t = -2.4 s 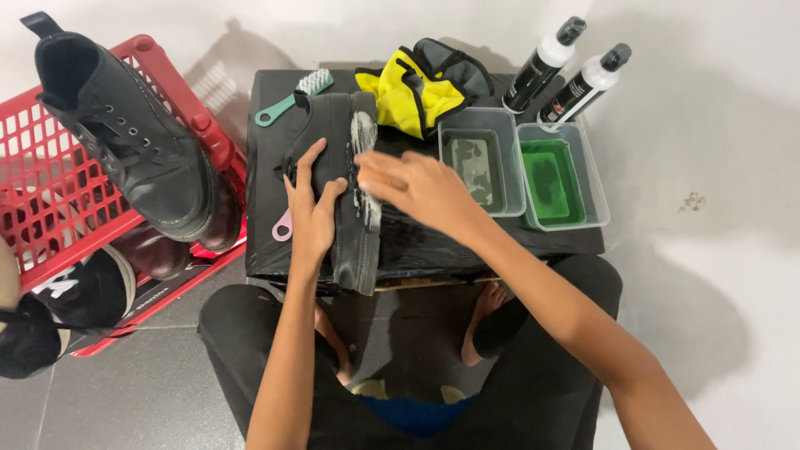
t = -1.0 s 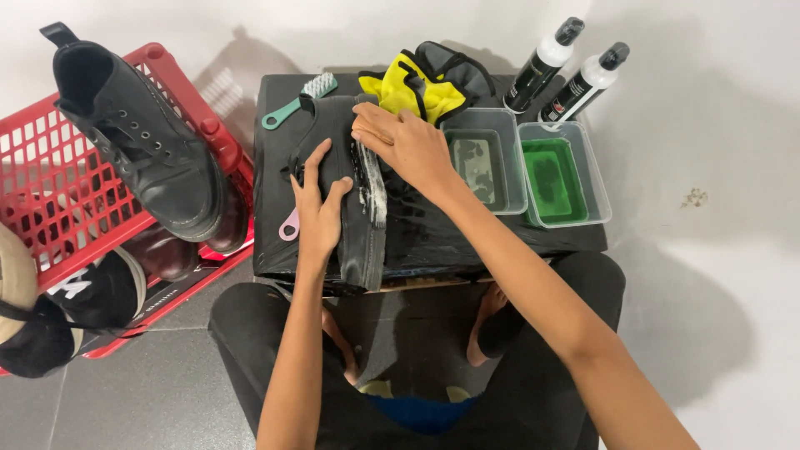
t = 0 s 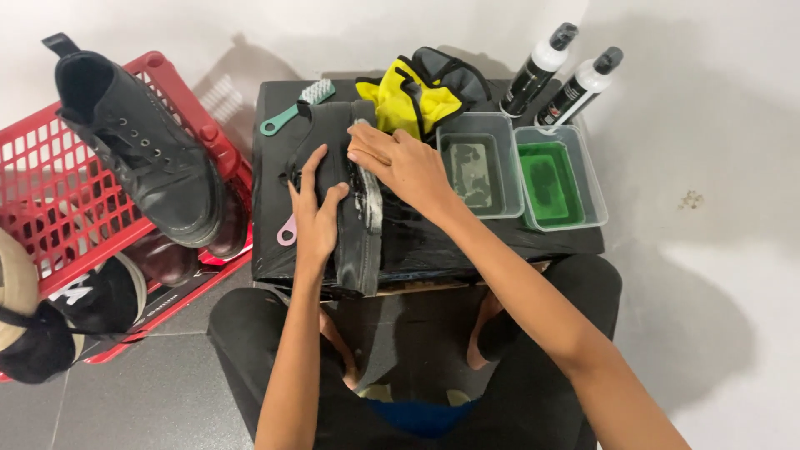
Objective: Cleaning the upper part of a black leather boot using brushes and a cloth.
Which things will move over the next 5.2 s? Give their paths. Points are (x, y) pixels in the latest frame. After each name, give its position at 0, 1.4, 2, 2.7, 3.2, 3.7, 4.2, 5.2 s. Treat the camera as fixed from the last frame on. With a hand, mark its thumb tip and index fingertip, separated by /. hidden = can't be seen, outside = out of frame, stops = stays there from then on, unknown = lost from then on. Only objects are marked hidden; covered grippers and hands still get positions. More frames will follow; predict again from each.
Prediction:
small wooden scrub brush: (370, 150) (381, 196) (368, 142) (376, 175) (370, 173) (373, 177) stops
right hand: (353, 148)/(367, 137) (367, 200)/(353, 179) (347, 145)/(369, 134) (360, 180)/(350, 160) (350, 179)/(345, 160) (360, 182)/(345, 156) (355, 192)/(350, 163) (360, 185)/(350, 166)

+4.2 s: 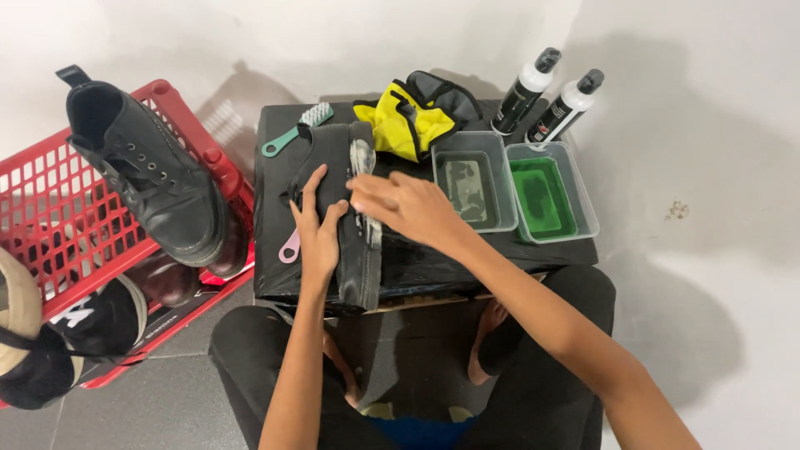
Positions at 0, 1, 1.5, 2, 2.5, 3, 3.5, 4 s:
right hand: (355, 210)/(350, 182) (360, 203)/(350, 185) (360, 197)/(352, 177) (361, 195)/(348, 180) (362, 194)/(350, 171) (355, 202)/(344, 178) (368, 200)/(354, 175) (359, 198)/(348, 180)

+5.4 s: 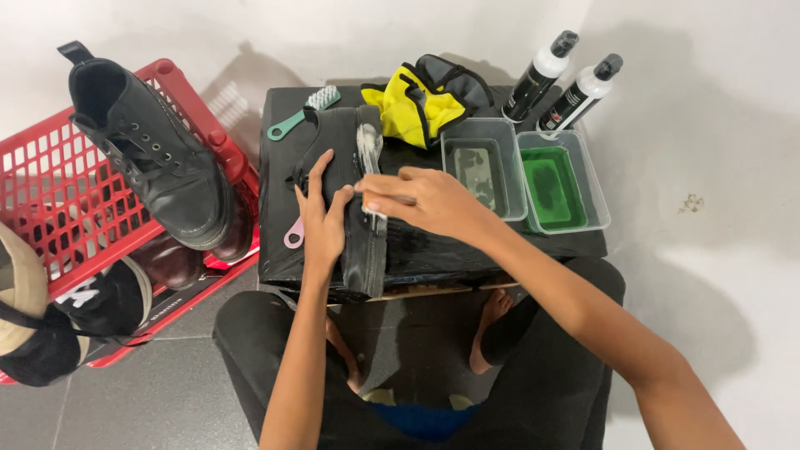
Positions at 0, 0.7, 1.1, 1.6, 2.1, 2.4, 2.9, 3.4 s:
small wooden scrub brush: (386, 198) (380, 199) (377, 162) (387, 191) (373, 162) (379, 169) (386, 198) (378, 149)
right hand: (374, 206)/(355, 180) (366, 209)/(347, 186) (358, 169)/(364, 149) (374, 195)/(355, 171) (358, 167)/(349, 145) (359, 177)/(354, 155) (377, 205)/(360, 188) (365, 159)/(360, 125)

